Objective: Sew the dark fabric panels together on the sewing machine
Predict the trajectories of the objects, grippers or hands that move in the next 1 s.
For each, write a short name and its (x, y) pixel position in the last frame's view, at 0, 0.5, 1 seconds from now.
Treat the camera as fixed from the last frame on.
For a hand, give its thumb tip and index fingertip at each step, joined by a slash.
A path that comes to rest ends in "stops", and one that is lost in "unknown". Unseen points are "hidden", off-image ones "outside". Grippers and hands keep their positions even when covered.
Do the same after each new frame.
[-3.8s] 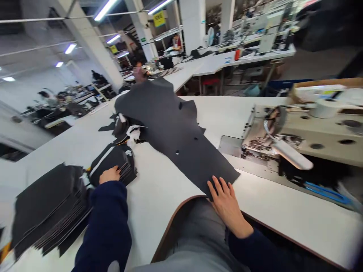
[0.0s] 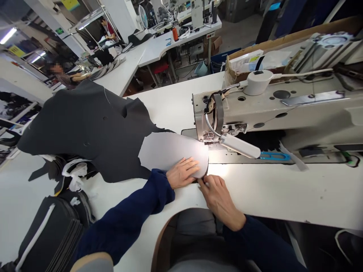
left hand: (193, 178)/(200, 169) (195, 172)/(204, 167) (196, 167)/(200, 167)
right hand: (203, 186)/(199, 183) (193, 191)/(193, 179) (187, 183)/(189, 172)

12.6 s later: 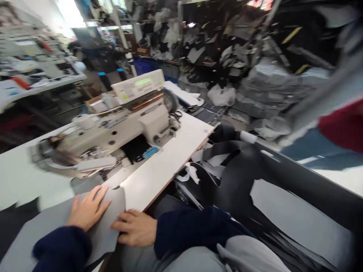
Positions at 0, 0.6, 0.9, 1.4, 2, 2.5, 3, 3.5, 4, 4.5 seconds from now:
large dark fabric panel: (14, 221) hidden hidden outside outside outside outside outside outside outside
small grey-backed fabric piece: (65, 230) (57, 235) (50, 235) (42, 223) (39, 219) (36, 219) (48, 210) (50, 206) (48, 202) (42, 197)
left hand: (107, 199)/(107, 187) (97, 187)/(98, 186) (95, 184)/(93, 186) (91, 177)/(89, 180) (92, 173)/(89, 174) (91, 174)/(91, 172) (94, 213)/(101, 193) (94, 201)/(103, 190) (94, 194)/(101, 193) (94, 185)/(100, 183)
right hand: (122, 240)/(123, 237) (118, 220)/(114, 226) (114, 218)/(113, 223) (106, 206)/(106, 213) (105, 201)/(105, 207) (107, 198)/(105, 206) (99, 218)/(93, 214) (90, 237)/(87, 219) (88, 222)/(84, 213) (92, 205)/(83, 202)

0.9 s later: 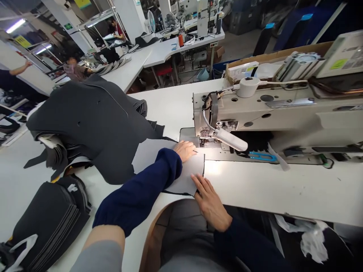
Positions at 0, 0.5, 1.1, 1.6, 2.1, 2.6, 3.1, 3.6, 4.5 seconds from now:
large dark fabric panel: (107, 132) (106, 126) (109, 125) (107, 125) (123, 124) (120, 124) (116, 122) (115, 122) (110, 124)
small grey-backed fabric piece: (167, 165) (167, 154) (167, 151) (167, 150) (171, 148) (172, 146) (172, 142) (171, 137) (169, 133)
left hand: (196, 153)/(193, 151) (195, 143)/(192, 144) (197, 140)/(194, 140) (197, 142)/(197, 139) (187, 174)/(197, 164) (191, 165)/(199, 162) (192, 159)/(195, 162) (194, 151)/(198, 153) (197, 144)/(199, 144)
right hand: (199, 194)/(196, 197) (198, 179)/(194, 182) (199, 174)/(195, 177) (201, 173)/(195, 176) (191, 184)/(188, 176) (179, 187)/(182, 173) (181, 175)/(181, 167) (187, 165)/(183, 158) (194, 168)/(192, 161)

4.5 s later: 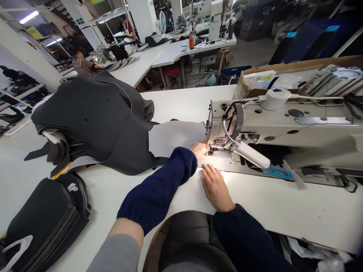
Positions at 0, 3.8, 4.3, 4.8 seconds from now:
small grey-backed fabric piece: hidden (26, 219) (31, 201) (38, 174)
left hand: (205, 152)/(207, 152) (54, 221)/(49, 215) unknown

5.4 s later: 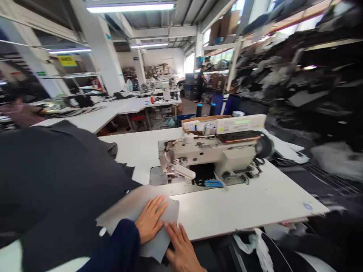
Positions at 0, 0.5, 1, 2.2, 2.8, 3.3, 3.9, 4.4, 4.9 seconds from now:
large dark fabric panel: (65, 193) hidden hidden (75, 171) stops
small grey-backed fabric piece: (139, 219) (136, 211) (134, 203) (136, 188) (136, 189) (138, 186) (139, 185) (139, 182) (139, 178)

